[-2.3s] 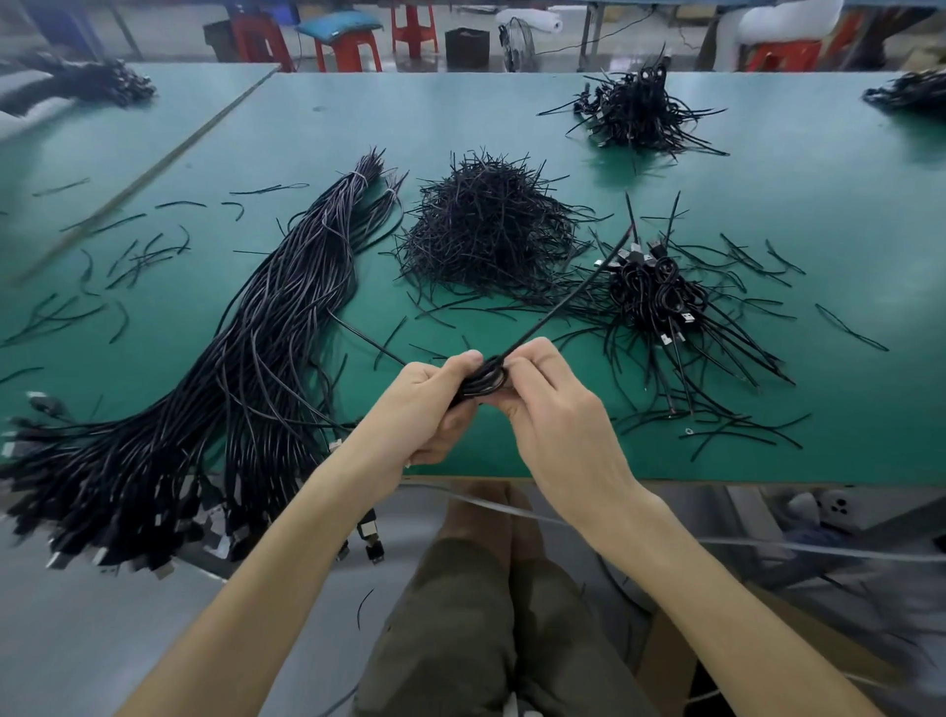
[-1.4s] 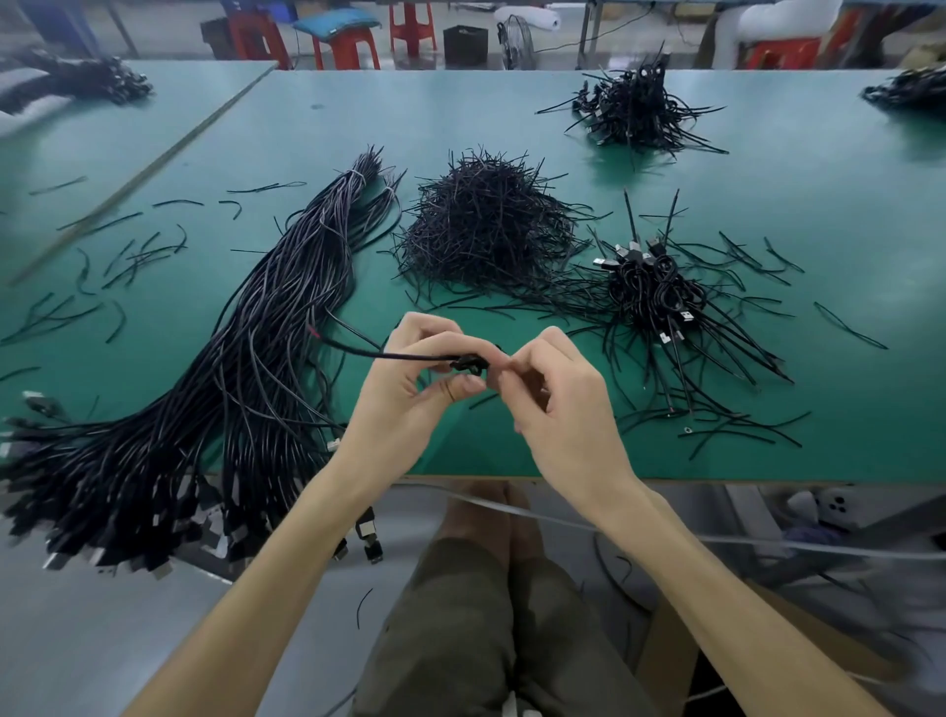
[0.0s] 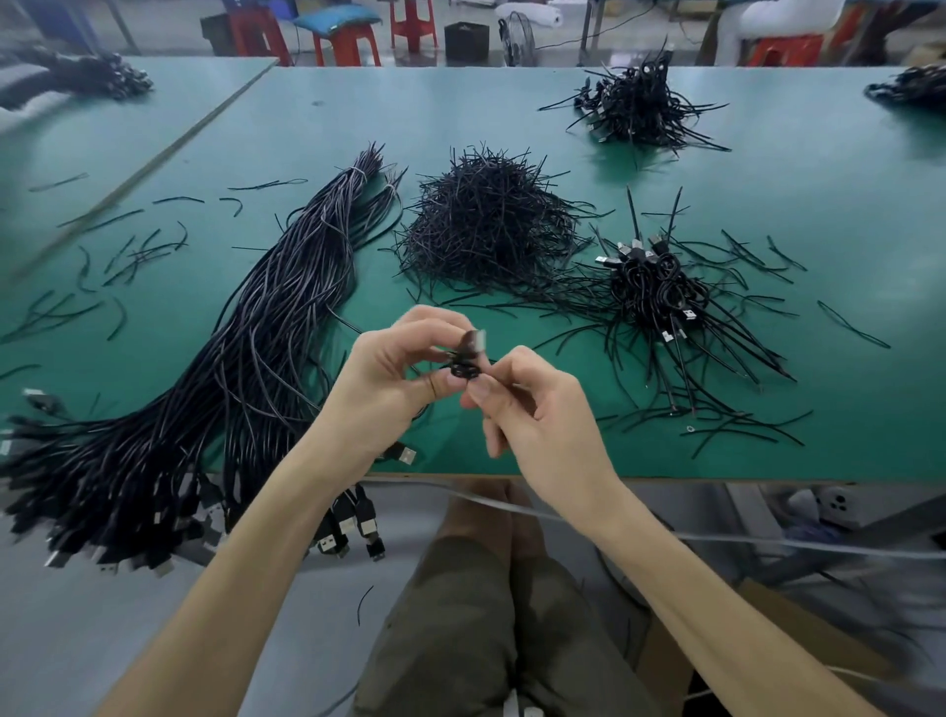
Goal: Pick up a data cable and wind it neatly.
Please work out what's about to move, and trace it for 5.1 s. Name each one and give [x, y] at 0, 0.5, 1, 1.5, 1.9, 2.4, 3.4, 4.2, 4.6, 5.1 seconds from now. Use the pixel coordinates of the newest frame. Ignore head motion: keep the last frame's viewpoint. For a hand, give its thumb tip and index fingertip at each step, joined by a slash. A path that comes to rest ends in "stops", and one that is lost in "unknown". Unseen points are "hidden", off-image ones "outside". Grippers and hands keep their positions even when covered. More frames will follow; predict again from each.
black USB data cable: [464, 364] [459, 371] [482, 376] [475, 368] [506, 380] [653, 264] hidden hidden hidden hidden
black USB data cable: hidden hidden hidden hidden hidden [411, 365] [411, 365] [400, 363] [399, 362] [442, 341]
left hand: [480, 386]/[485, 357] [446, 379]/[482, 374] [477, 407]/[488, 363] [472, 380]/[500, 373] [483, 370]/[508, 325] [334, 318]/[297, 306] [319, 321]/[285, 304] [397, 333]/[379, 360] [350, 326]/[323, 283] [289, 323]/[293, 265]
right hand: [476, 377]/[479, 404] [489, 367]/[492, 400] [485, 389]/[486, 413] [480, 392]/[479, 402] [506, 355]/[480, 385] [650, 271]/[666, 264] [525, 356]/[528, 310] [445, 381]/[429, 316] [416, 384]/[419, 364] [498, 374]/[469, 348]

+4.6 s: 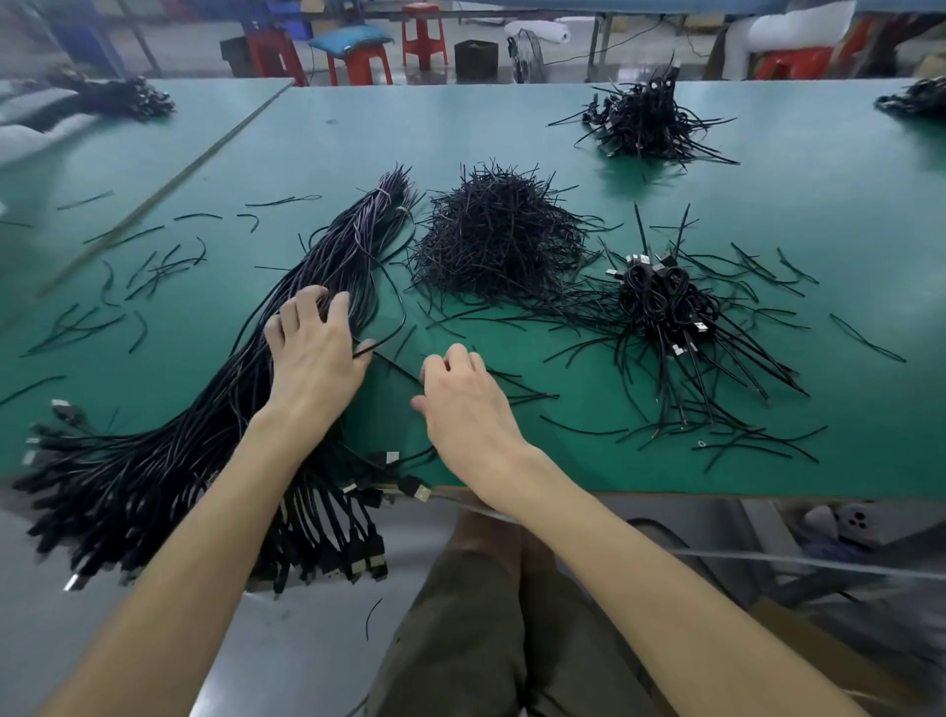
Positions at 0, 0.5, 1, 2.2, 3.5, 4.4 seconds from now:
black USB data cable: [409, 375] [452, 355] [573, 336] [476, 374] [476, 392] [480, 346]
left hand: [362, 340]/[336, 298] [303, 337]/[308, 280] [305, 330]/[307, 277] [455, 262]/[482, 315] [371, 249]/[380, 299] [485, 320]/[533, 321]
right hand: [426, 397]/[430, 377] [507, 388]/[479, 361] [591, 381]/[565, 365] [475, 363]/[458, 379] [494, 405]/[501, 427] [505, 314]/[518, 386]

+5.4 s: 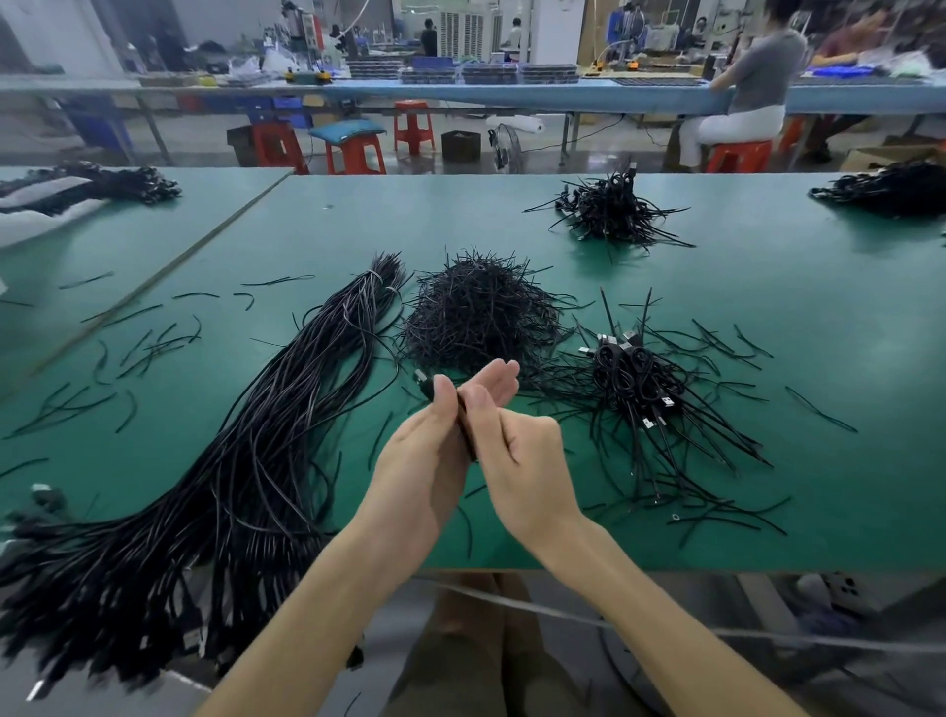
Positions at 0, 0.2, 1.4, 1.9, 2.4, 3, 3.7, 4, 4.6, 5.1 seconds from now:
black USB data cable: [464, 424] [444, 418] [454, 442] [426, 441] [448, 456] [478, 427] [467, 480] [467, 456] [423, 417] [451, 430]
left hand: [452, 383]/[501, 374] [409, 371]/[476, 355] [450, 410]/[496, 397] [404, 394]/[426, 390] [434, 413]/[477, 435] [464, 421]/[484, 439] [462, 470]/[442, 485] [460, 442]/[439, 484] [407, 408]/[404, 456] [435, 421]/[433, 468]
right hand: [475, 389]/[499, 465] [475, 407]/[505, 477] [480, 389]/[479, 450] [451, 445]/[465, 483] [436, 478]/[427, 448] [469, 455]/[471, 424] [485, 479]/[474, 486] [476, 471]/[463, 440] [468, 500]/[480, 491] [473, 452]/[479, 457]

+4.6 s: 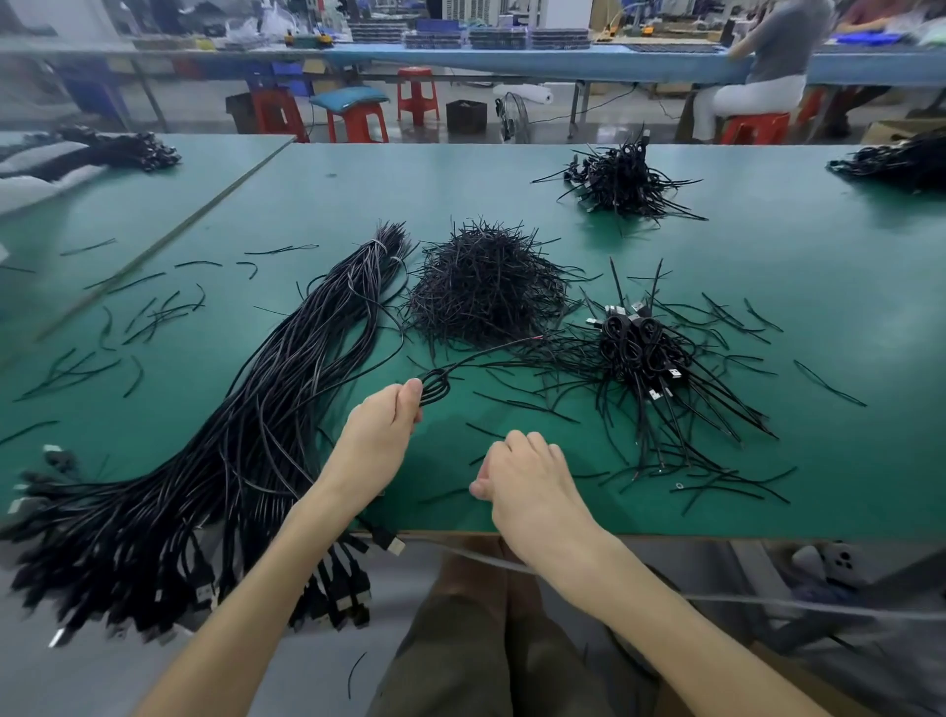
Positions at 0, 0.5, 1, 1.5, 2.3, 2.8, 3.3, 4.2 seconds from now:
black USB data cable: [429, 387] [456, 400] [480, 411] [484, 436] [474, 424] [469, 440] [458, 423] [473, 430]
left hand: [412, 378]/[410, 426] [441, 391]/[438, 437] [466, 397]/[460, 444] [471, 414]/[488, 460] [459, 414]/[453, 458] [468, 409]/[470, 471] [474, 448]/[480, 417] [469, 456]/[477, 398]
right hand: [472, 469]/[485, 461] [479, 421]/[485, 426] [463, 437]/[485, 432] [460, 460]/[458, 427] [469, 448]/[487, 447] [481, 442]/[488, 458] [487, 427]/[488, 460] [483, 434]/[490, 473]

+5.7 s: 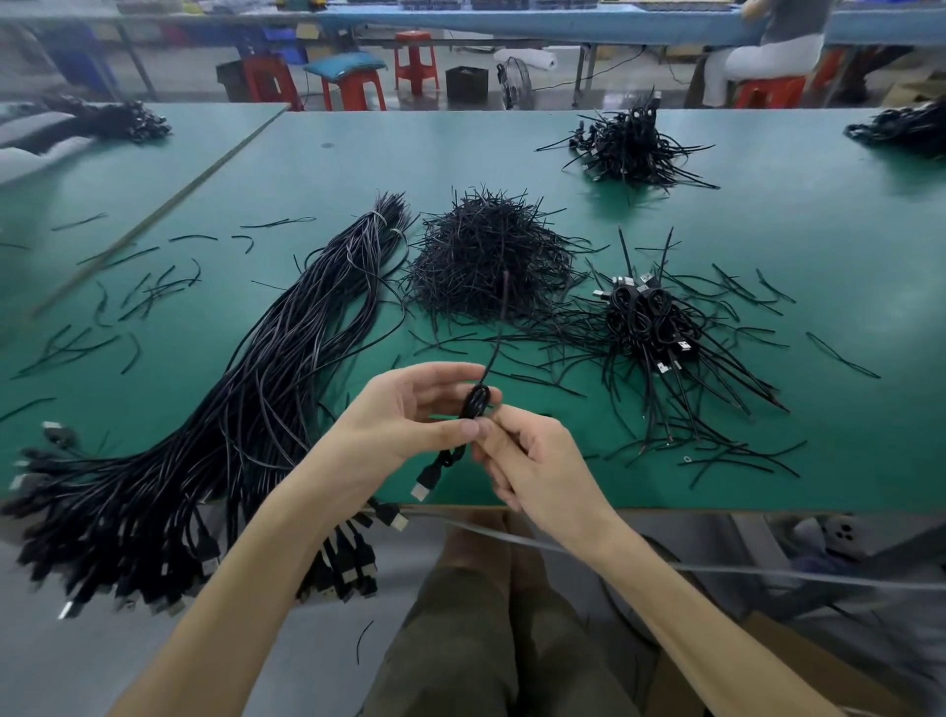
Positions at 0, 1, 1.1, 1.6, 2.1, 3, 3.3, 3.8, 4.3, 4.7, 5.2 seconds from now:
black USB data cable: [470, 412] [481, 419] [483, 404] [522, 393] [650, 302] [555, 333] stops
black USB data cable: hidden hidden hidden hidden hidden [403, 357] [411, 377] [404, 364] [341, 362] [402, 340] [542, 315]
left hand: [476, 431]/[482, 377] [464, 413]/[485, 408] [469, 411]/[484, 389] [492, 406]/[522, 373] [337, 353]/[330, 344] [430, 352]/[437, 362] [369, 332]/[372, 288] [384, 298]/[359, 267] [362, 288]/[346, 255] [365, 287]/[350, 257] [375, 291]/[364, 273]
right hand: [478, 418]/[481, 457] [496, 401]/[497, 437] [506, 393]/[495, 432] [530, 405]/[522, 410] [652, 301]/[664, 304] [433, 393]/[409, 324] [406, 383]/[402, 358] [409, 353]/[396, 351] [347, 361]/[332, 392] [411, 329]/[391, 356] [544, 304]/[520, 317]

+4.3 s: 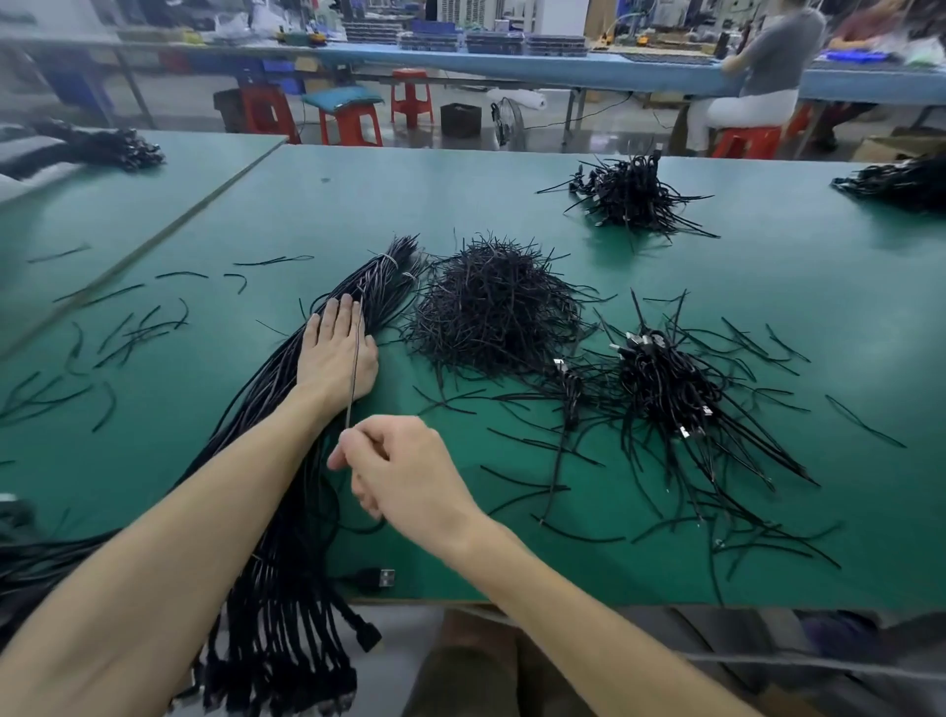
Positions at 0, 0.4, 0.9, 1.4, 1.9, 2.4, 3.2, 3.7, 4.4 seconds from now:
black USB data cable: [347, 436] [418, 415] [566, 383] [623, 401] [635, 506] [585, 564] [490, 515] [485, 452] [492, 474]
left hand: [364, 336]/[348, 300] [367, 334]/[351, 303] [379, 341]/[367, 321] [581, 543]/[599, 568] [459, 418]/[491, 404] [549, 484]/[526, 573] [412, 379]/[455, 383] [464, 453]/[482, 418] [493, 484]/[513, 510]
right hand: [354, 433]/[337, 472] [427, 403]/[406, 432] [568, 371]/[542, 384] [615, 371]/[609, 376] [636, 460]/[628, 472] [586, 482]/[579, 497] [554, 458]/[576, 505] [559, 408]/[590, 454] [567, 404]/[581, 456]

